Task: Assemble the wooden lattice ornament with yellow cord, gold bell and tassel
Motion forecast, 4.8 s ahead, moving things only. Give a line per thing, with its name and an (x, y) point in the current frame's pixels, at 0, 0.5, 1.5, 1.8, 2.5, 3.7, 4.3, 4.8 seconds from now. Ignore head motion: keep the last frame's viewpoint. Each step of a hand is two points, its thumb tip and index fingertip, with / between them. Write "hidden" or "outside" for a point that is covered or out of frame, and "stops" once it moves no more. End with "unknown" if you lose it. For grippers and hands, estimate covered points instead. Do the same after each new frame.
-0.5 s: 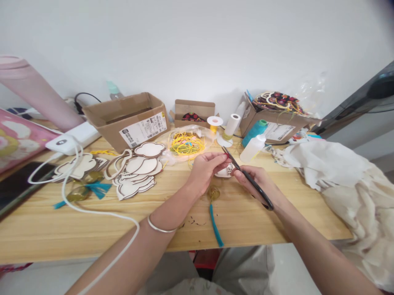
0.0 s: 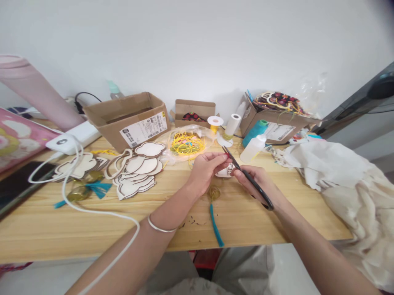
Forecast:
black scissors: (247, 175) (248, 175) (264, 162) (263, 164) (312, 177) stops
small red decorative piece: (227, 156) (227, 156) (238, 163) (234, 164) (231, 157) (221, 161) stops
left hand: (229, 156)/(230, 156) (229, 156)/(230, 156) (236, 164)/(238, 163) (236, 164)/(237, 164) (230, 157)/(231, 157) (220, 160)/(223, 162) (224, 163)/(224, 162) (225, 162)/(225, 164)
right hand: (233, 171)/(238, 181) (233, 171)/(239, 181) (241, 163)/(244, 155) (247, 166)/(247, 156) (247, 164)/(244, 167) (225, 157)/(220, 156) (221, 161)/(221, 161) (221, 161)/(218, 162)

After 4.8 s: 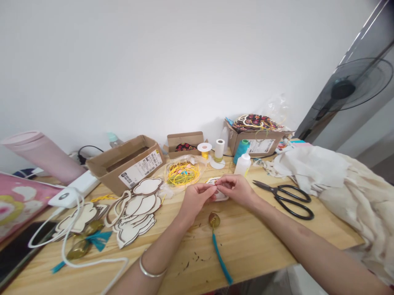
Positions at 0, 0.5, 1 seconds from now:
small red decorative piece: (216, 188) (200, 176) (203, 179)
white glue bottle: (243, 166) (241, 167) (234, 153)
left hand: (218, 187)/(219, 188) (201, 177)/(202, 177) (204, 179)/(205, 179)
right hand: (215, 186)/(213, 187) (237, 170)/(241, 161) (236, 161)/(237, 147)

